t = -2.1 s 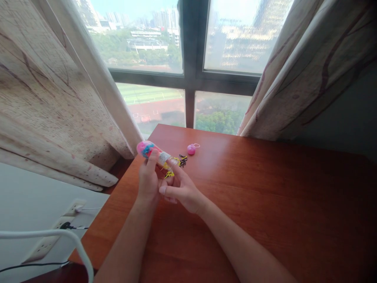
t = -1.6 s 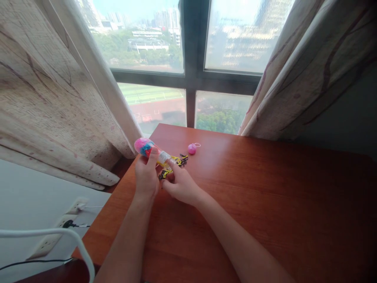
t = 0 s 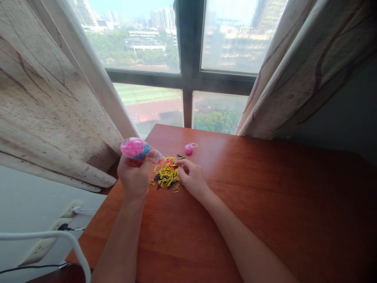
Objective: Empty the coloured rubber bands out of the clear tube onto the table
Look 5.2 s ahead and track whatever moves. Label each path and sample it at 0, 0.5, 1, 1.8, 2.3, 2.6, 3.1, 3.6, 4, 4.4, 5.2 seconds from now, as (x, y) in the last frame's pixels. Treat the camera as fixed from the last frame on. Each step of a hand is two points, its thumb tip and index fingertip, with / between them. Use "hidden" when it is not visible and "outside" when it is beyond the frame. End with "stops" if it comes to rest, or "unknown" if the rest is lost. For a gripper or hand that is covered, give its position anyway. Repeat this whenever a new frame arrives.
clear plastic tube: (141, 152) (152, 153) (152, 153) (154, 150) (147, 151) (152, 151) (156, 152) (150, 155) (152, 152) (154, 151) (150, 152)
bunch of coloured rubber bands: (138, 150) (152, 153) (152, 153) (154, 150) (148, 151) (152, 151) (156, 152) (150, 155) (153, 153) stops
left hand: (155, 152)/(146, 152) (167, 159)/(156, 151) (167, 159)/(156, 151) (168, 157)/(158, 149) (163, 154)/(153, 147) (167, 157)/(156, 150) (170, 160)/(160, 150) (163, 156)/(156, 153) (163, 155)/(155, 145) (162, 155)/(155, 148) (146, 147)/(150, 148)
right hand: (180, 169)/(174, 167) (188, 163)/(183, 162) (188, 164)/(182, 163) (187, 164)/(181, 164) (187, 164)/(180, 164) (187, 165)/(180, 165) (186, 164)/(180, 165) (186, 165)/(180, 165) (186, 165)/(180, 165) (186, 165)/(179, 165) (172, 182)/(162, 163)

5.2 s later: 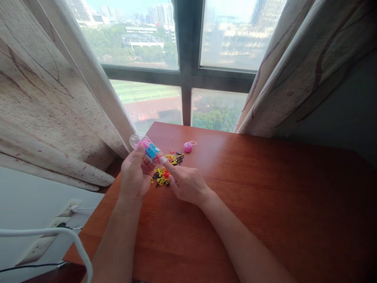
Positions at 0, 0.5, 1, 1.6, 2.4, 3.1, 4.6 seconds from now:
clear plastic tube: (148, 149) (150, 148) (150, 145) (140, 146) (145, 146) (153, 137) (146, 145)
bunch of coloured rubber bands: (150, 150) (150, 148) (152, 145) (141, 146) (149, 148) (165, 171) (165, 171)
left hand: (144, 145)/(148, 146) (153, 148)/(150, 144) (155, 147)/(147, 144) (151, 150)/(137, 141) (145, 143)/(144, 144) (162, 137)/(151, 132) (146, 141)/(145, 143)
right hand: (171, 180)/(160, 161) (163, 179)/(163, 156) (178, 166)/(173, 160) (180, 164)/(175, 164) (170, 177)/(167, 153) (174, 167)/(172, 154) (169, 182)/(164, 154)

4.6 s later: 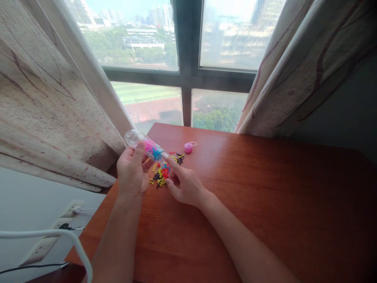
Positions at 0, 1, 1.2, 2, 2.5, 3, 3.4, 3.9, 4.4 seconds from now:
clear plastic tube: (145, 146) (138, 146) (137, 147) (134, 148) (139, 150) (142, 149) (156, 146) (161, 139) (155, 142)
left hand: (146, 143)/(145, 145) (140, 145)/(131, 141) (138, 146)/(133, 142) (139, 147)/(130, 143) (147, 152)/(133, 143) (152, 153)/(137, 140) (166, 153)/(154, 138) (170, 143)/(160, 131) (154, 138)/(153, 139)
right hand: (169, 183)/(164, 155) (166, 175)/(163, 164) (166, 176)/(162, 160) (165, 182)/(159, 169) (178, 168)/(172, 164) (178, 169)/(172, 166) (190, 159)/(185, 158) (189, 160)/(184, 159) (175, 173)/(168, 154)

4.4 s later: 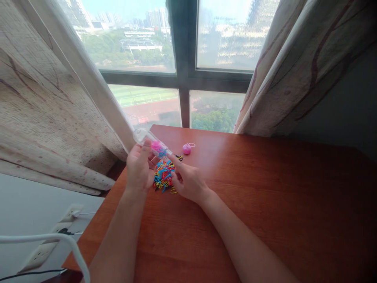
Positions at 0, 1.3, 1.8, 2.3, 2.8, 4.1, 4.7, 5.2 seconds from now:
clear plastic tube: (153, 145) (143, 144) (148, 144) (160, 148) (150, 144) (144, 143) (158, 147) (146, 146)
left hand: (151, 141)/(151, 142) (153, 147)/(139, 137) (155, 147)/(145, 137) (159, 146)/(162, 147) (156, 145)/(152, 141) (156, 148)/(147, 141) (159, 147)/(159, 147) (158, 149)/(149, 143)
right hand: (174, 175)/(167, 156) (179, 166)/(176, 159) (178, 168)/(174, 160) (163, 189)/(164, 154) (160, 181)/(161, 155) (180, 166)/(175, 162) (165, 181)/(163, 153) (179, 166)/(177, 160)

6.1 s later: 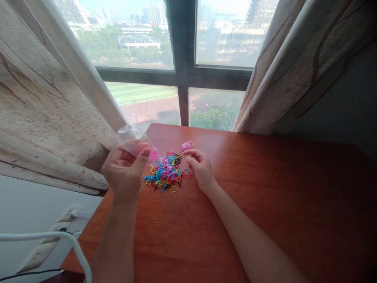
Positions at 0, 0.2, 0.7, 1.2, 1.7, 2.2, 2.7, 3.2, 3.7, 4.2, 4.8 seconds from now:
clear plastic tube: (138, 145) (141, 143) (159, 147) (145, 144) (142, 143) (132, 144) (129, 144) (132, 146) (127, 144) (134, 145) (129, 145)
left hand: (150, 149)/(139, 139) (151, 147)/(142, 141) (162, 149)/(162, 145) (154, 148)/(145, 141) (153, 149)/(143, 140) (146, 151)/(132, 140) (139, 147)/(129, 141) (137, 145)/(135, 144) (141, 148)/(130, 140) (138, 145)/(139, 144) (141, 147)/(129, 139)
right hand: (188, 158)/(184, 156) (186, 159)/(182, 157) (163, 185)/(161, 154) (180, 165)/(176, 158) (183, 162)/(179, 160) (189, 159)/(185, 156) (186, 160)/(182, 158) (163, 188)/(152, 167) (168, 178)/(161, 175) (164, 186)/(160, 158) (167, 182)/(158, 170)

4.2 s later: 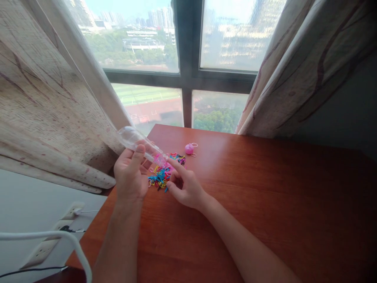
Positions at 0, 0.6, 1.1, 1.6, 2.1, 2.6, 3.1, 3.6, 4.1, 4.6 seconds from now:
clear plastic tube: (141, 145) (137, 145) (134, 144) (122, 149) (133, 150) (170, 150) (168, 150) (167, 150) (157, 135) (164, 140)
pink cap with loop: (189, 149) (189, 149) (189, 149) (189, 149) (192, 151) (195, 153) (196, 158) (199, 156) (200, 147) (193, 147)
left hand: (146, 145)/(146, 144) (148, 147)/(136, 139) (141, 145)/(135, 142) (114, 144)/(121, 142) (127, 145)/(131, 145) (175, 150)/(173, 148) (169, 149)/(169, 148) (170, 150)/(161, 142) (160, 133)/(148, 130) (165, 138)/(154, 130)
right hand: (169, 186)/(165, 158) (171, 182)/(162, 170) (181, 169)/(176, 161) (200, 155)/(195, 151) (186, 152)/(181, 147) (193, 154)/(191, 147) (198, 157)/(196, 152) (199, 157)/(198, 151) (200, 149)/(195, 144) (191, 148)/(189, 142)

